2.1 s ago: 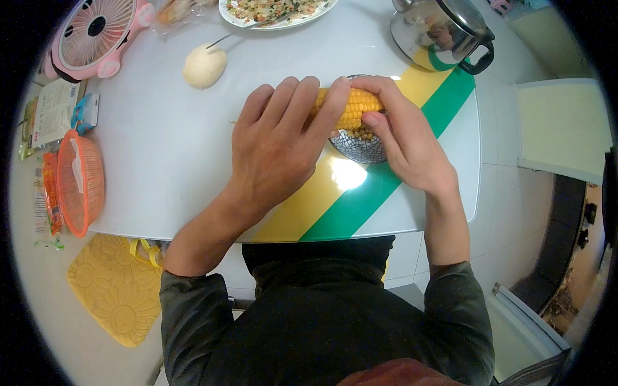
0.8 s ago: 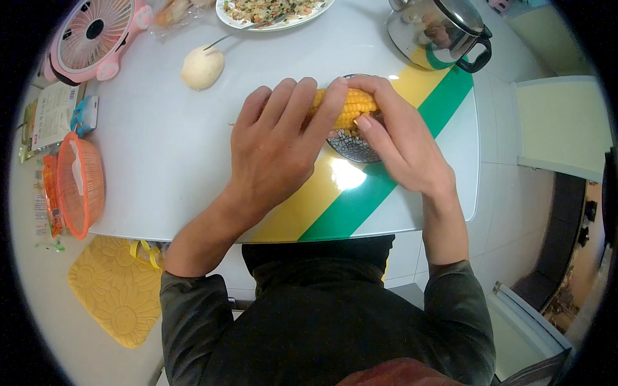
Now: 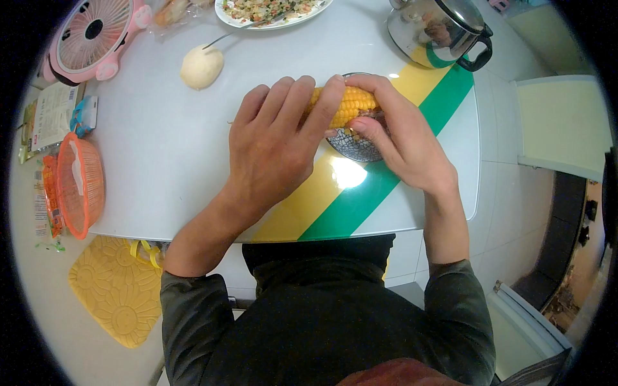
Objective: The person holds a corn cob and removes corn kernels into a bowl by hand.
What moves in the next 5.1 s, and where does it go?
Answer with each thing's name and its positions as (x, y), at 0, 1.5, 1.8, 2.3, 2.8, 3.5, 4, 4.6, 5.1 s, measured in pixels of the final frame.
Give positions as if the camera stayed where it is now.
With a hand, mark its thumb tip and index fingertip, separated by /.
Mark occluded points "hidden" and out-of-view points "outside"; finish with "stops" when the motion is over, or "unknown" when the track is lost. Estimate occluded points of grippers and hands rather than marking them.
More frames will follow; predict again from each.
yellow corn cob: (322, 107) (321, 106) (322, 106) (322, 106) (323, 106) (319, 107) (307, 89) (287, 75) (282, 75)
left hand: (320, 119)/(337, 78) (315, 119)/(338, 79) (313, 118)/(338, 78) (326, 127)/(342, 78) (313, 119)/(339, 77) (319, 123)/(335, 79) (311, 111)/(318, 60) (295, 101)/(294, 42) (291, 100)/(284, 42)
right hand: (352, 120)/(349, 84) (358, 120)/(349, 82) (360, 121)/(352, 81) (355, 115)/(350, 82) (362, 121)/(354, 81) (370, 119)/(351, 81) (381, 98)/(374, 85) (377, 117)/(373, 118) (383, 141)/(378, 75)

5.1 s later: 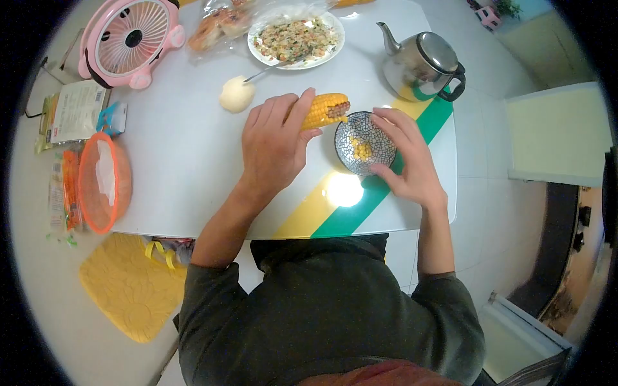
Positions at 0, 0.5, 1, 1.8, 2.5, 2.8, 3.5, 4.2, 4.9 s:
yellow corn cob: (311, 113) (313, 111) (312, 113) (312, 120) (313, 121) (324, 127) (322, 126) (322, 126) (316, 123)
small crackle-patterned bowl: (366, 143) (343, 142) (333, 141) stops
left hand: (315, 131)/(314, 91) (317, 127)/(315, 94) (314, 128)/(318, 95) (311, 136)/(316, 99) (312, 136)/(317, 101) (322, 143)/(333, 110) (324, 142)/(334, 110) (325, 142)/(334, 109) (316, 139)/(328, 105)
right hand: (377, 160)/(374, 116) (342, 153)/(356, 107) (350, 131)/(346, 115) (341, 133)/(349, 124) (347, 135)/(354, 110) (334, 138)/(341, 111) (345, 134)/(340, 112) (344, 133)/(340, 112) (339, 141)/(335, 99)

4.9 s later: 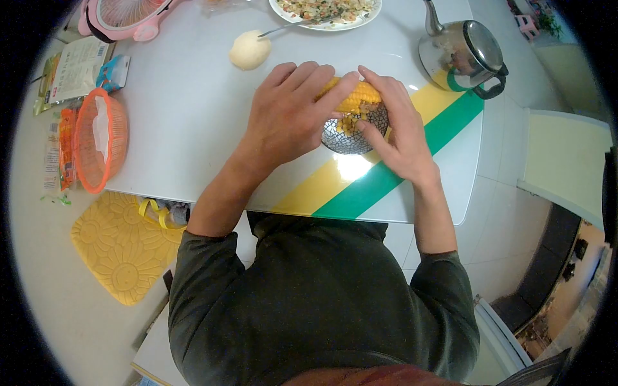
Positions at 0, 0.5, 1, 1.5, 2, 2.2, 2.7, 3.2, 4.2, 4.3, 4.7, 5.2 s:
right hand: (361, 120)/(364, 72) (357, 115)/(363, 84) (355, 116)/(362, 83) (361, 113)/(361, 82) (359, 118)/(362, 79) (359, 119)/(360, 84) stops

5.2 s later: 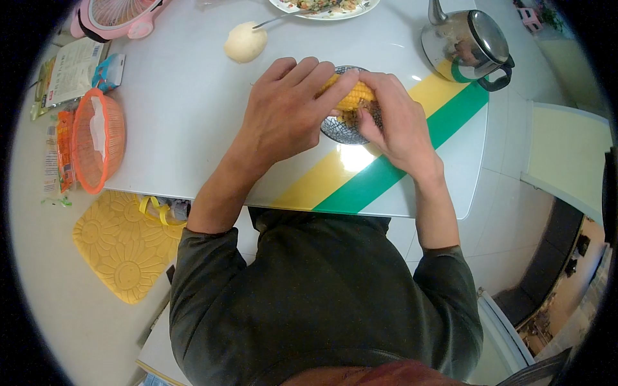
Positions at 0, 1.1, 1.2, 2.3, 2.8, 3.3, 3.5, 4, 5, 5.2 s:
left hand: (323, 100)/(353, 73) (327, 108)/(350, 73) (328, 108)/(349, 73) (322, 100)/(357, 74) (331, 109)/(353, 77) (330, 109)/(353, 76) (331, 109)/(355, 78) (329, 109)/(354, 78) (321, 101)/(350, 74) (324, 104)/(349, 75)
right hand: (359, 110)/(359, 76) (353, 116)/(356, 74) (346, 119)/(354, 73) (356, 112)/(360, 78) (356, 108)/(359, 78) (357, 113)/(359, 78) (353, 108)/(358, 77) (359, 107)/(358, 77) (347, 101)/(349, 77) (353, 102)/(351, 76)

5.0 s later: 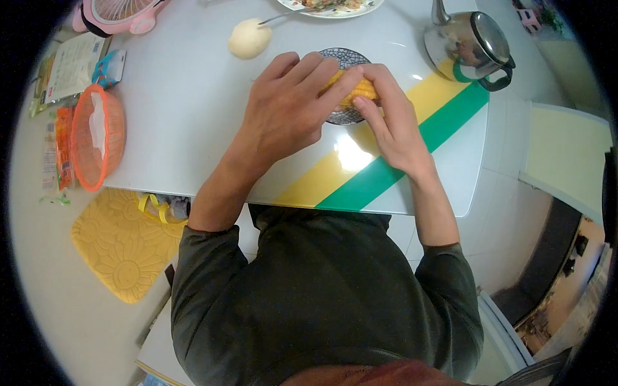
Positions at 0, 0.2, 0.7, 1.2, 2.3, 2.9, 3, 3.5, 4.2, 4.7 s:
left hand: (326, 98)/(356, 71) (329, 100)/(356, 72) (345, 108)/(367, 74) (336, 104)/(361, 73) stops
right hand: (353, 98)/(355, 74) (359, 99)/(357, 73) (363, 101)/(363, 76) (363, 102)/(363, 74) (362, 107)/(360, 75) (361, 106)/(360, 76) (365, 106)/(361, 76) (355, 107)/(358, 72) (353, 107)/(356, 72) (358, 103)/(357, 69)

